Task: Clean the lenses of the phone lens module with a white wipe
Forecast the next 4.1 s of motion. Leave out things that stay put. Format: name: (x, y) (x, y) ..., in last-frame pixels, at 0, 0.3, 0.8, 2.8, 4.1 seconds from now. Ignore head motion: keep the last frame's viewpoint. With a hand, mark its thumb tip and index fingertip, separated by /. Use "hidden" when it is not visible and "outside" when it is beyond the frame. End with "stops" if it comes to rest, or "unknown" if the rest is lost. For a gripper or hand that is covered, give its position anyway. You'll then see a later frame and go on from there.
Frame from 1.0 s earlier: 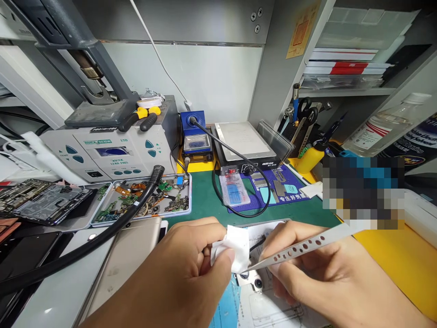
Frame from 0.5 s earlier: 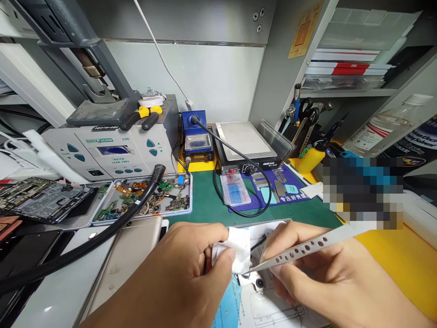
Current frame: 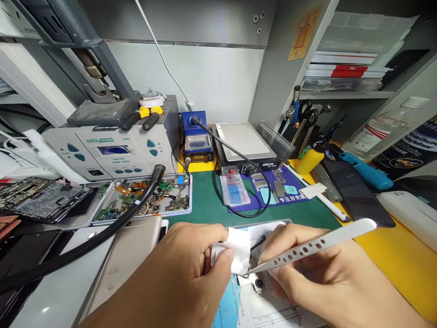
left hand: (227, 244)/(215, 278) (225, 247)/(209, 275) (224, 245)/(210, 274) (229, 246)/(212, 274) (223, 246)/(207, 274)
right hand: (266, 269)/(265, 276) (268, 266)/(268, 270) (266, 265)/(267, 268) (268, 270)/(273, 271) (268, 268)/(266, 267)

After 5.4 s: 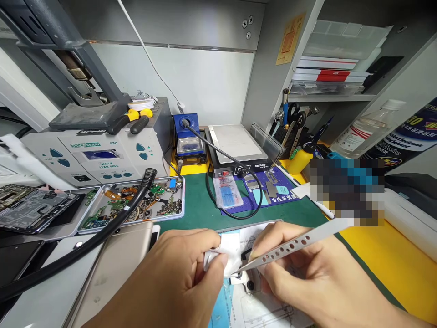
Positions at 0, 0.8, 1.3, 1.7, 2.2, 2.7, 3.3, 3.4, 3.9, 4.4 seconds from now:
white wipe: (226, 253) (219, 243) (209, 220) (203, 205) stops
perforated metal tweezers: (296, 243) (297, 219) (298, 217) (312, 199) (321, 203) (315, 206) (308, 207) (308, 207) (306, 207) (304, 206)
phone dual-lens camera module: (246, 282) (246, 282) (246, 282) (246, 282) (244, 279) (243, 279) (241, 275) stops
left hand: (217, 249)/(202, 282) (219, 242)/(205, 264) (212, 220)/(197, 245) (200, 208)/(199, 194) (203, 266)/(216, 274) (201, 270)/(207, 277) (198, 264)/(204, 269) (199, 265)/(203, 270) stops
right hand: (257, 268)/(257, 268) (264, 227)/(265, 239) (263, 226)/(267, 242) (284, 205)/(280, 218) (277, 199)/(270, 203) (275, 205)/(265, 207) (269, 208)/(262, 210) (270, 210)/(263, 210) (268, 211)/(261, 210) (266, 208)/(261, 209)

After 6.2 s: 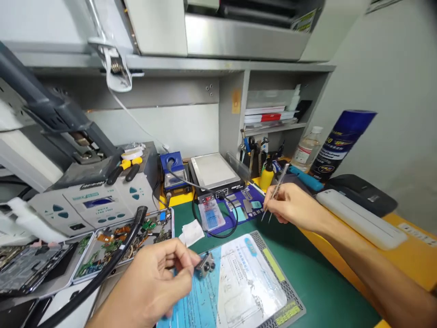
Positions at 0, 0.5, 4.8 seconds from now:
perforated metal tweezers: (274, 192) (264, 213) hidden
phone dual-lens camera module: (206, 265) (206, 247) (152, 235)
left hand: (195, 276)/(189, 278) (196, 249)/(187, 251) (137, 228)/(150, 219)

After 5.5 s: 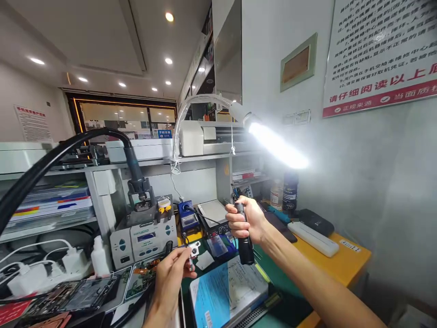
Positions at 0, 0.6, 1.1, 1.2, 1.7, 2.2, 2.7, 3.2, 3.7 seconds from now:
phone dual-lens camera module: (195, 249) (198, 249) (199, 251) (199, 250) (197, 251) (197, 250) (194, 249) (194, 248) (204, 255)
black flashlight: (244, 235) (228, 231) (231, 239) (231, 240) (226, 239) (234, 242) (228, 248) (233, 243) (246, 229)
left hand: (190, 245)/(192, 249) (198, 246)/(197, 255) (197, 248)/(196, 256) (196, 247)/(196, 255) (193, 247)/(194, 254) (194, 247)/(194, 255) (191, 244)/(192, 251) (190, 245)/(191, 252) (201, 250)/(203, 259)
right hand: (227, 202)/(218, 203) (227, 202)/(220, 203) (224, 208)/(218, 208) (223, 209)/(218, 209) (225, 211)/(221, 211) (222, 214)/(219, 212) (217, 236)/(216, 237) (235, 231)/(230, 231) (250, 202)/(237, 207)

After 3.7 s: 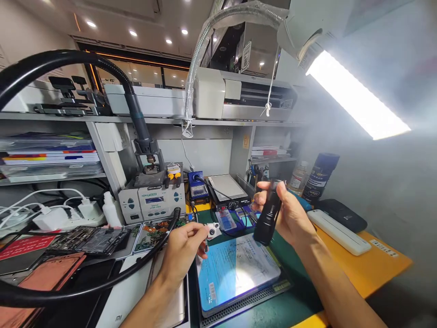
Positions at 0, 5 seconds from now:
phone dual-lens camera module: (212, 231) (220, 238)
left hand: (209, 225)/(210, 234) (217, 231)/(214, 242)
right hand: (280, 182)/(260, 185) (267, 196)/(259, 207)

